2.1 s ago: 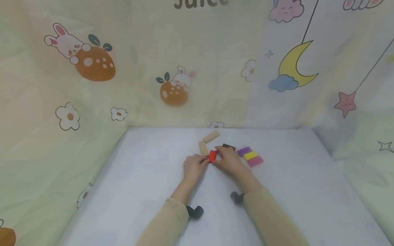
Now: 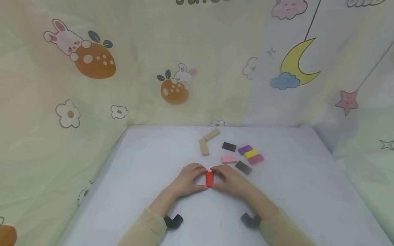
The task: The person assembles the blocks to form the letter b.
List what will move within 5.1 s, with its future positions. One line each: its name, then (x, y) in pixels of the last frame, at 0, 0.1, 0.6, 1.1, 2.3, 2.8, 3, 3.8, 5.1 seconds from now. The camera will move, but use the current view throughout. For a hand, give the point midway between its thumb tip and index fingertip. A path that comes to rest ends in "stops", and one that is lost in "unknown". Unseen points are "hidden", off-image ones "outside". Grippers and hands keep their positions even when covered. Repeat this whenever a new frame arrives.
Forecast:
plain wooden block: (204, 147) (204, 147) (204, 147) (204, 147) (202, 146) (200, 146) (201, 146) (211, 158) (206, 149)
dark brown block: (244, 167) (244, 167) (244, 167) (244, 167) hidden hidden hidden hidden (243, 158)
right hand: (213, 178) (215, 175) (224, 159) (212, 151) (206, 144) (205, 145) (204, 146) (212, 159) (242, 159)

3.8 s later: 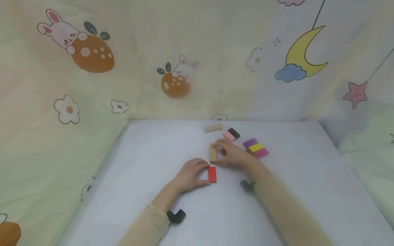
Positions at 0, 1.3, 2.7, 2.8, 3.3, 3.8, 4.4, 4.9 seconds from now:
plain wooden block: (213, 154) (209, 145) stops
dark brown block: hidden (247, 155) (213, 161) stops
right hand: (214, 154) (245, 155) (215, 163) (214, 163) stops

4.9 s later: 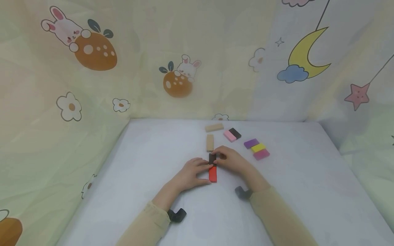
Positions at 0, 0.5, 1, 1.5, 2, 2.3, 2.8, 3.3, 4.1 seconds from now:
right hand: (214, 159) (217, 149) (211, 141) stops

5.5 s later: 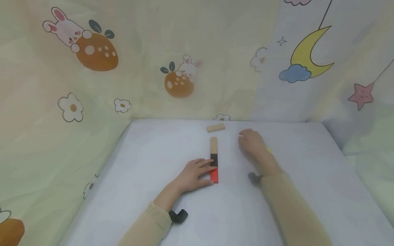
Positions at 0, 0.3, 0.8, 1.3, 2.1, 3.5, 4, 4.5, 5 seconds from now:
light pink block: (229, 132) (229, 132) (229, 132) (229, 132) (229, 132) (229, 132) (237, 132) stops
right hand: (243, 136) (230, 130) (220, 127) (216, 128) (217, 129) (218, 129) (248, 129) (248, 133) (245, 133)

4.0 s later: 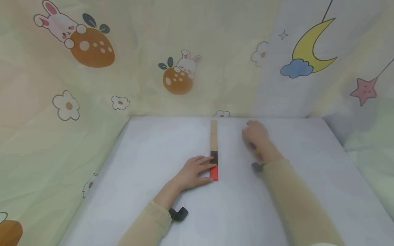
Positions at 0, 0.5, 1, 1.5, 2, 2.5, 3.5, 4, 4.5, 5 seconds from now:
light pink block: (246, 132) (245, 132) (243, 132) (229, 137) (225, 140) stops
right hand: (248, 126) (249, 130) (245, 130) (230, 137) (228, 141) (227, 141) (226, 140) (225, 138) (225, 138) (229, 134)

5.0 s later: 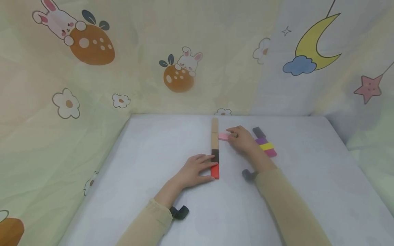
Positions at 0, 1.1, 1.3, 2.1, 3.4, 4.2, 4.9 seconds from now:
black block: (259, 133) (256, 127) (251, 128) (239, 141) stops
right hand: (230, 133) (259, 129) (253, 129) (242, 143) (241, 142) (247, 136) (268, 141)

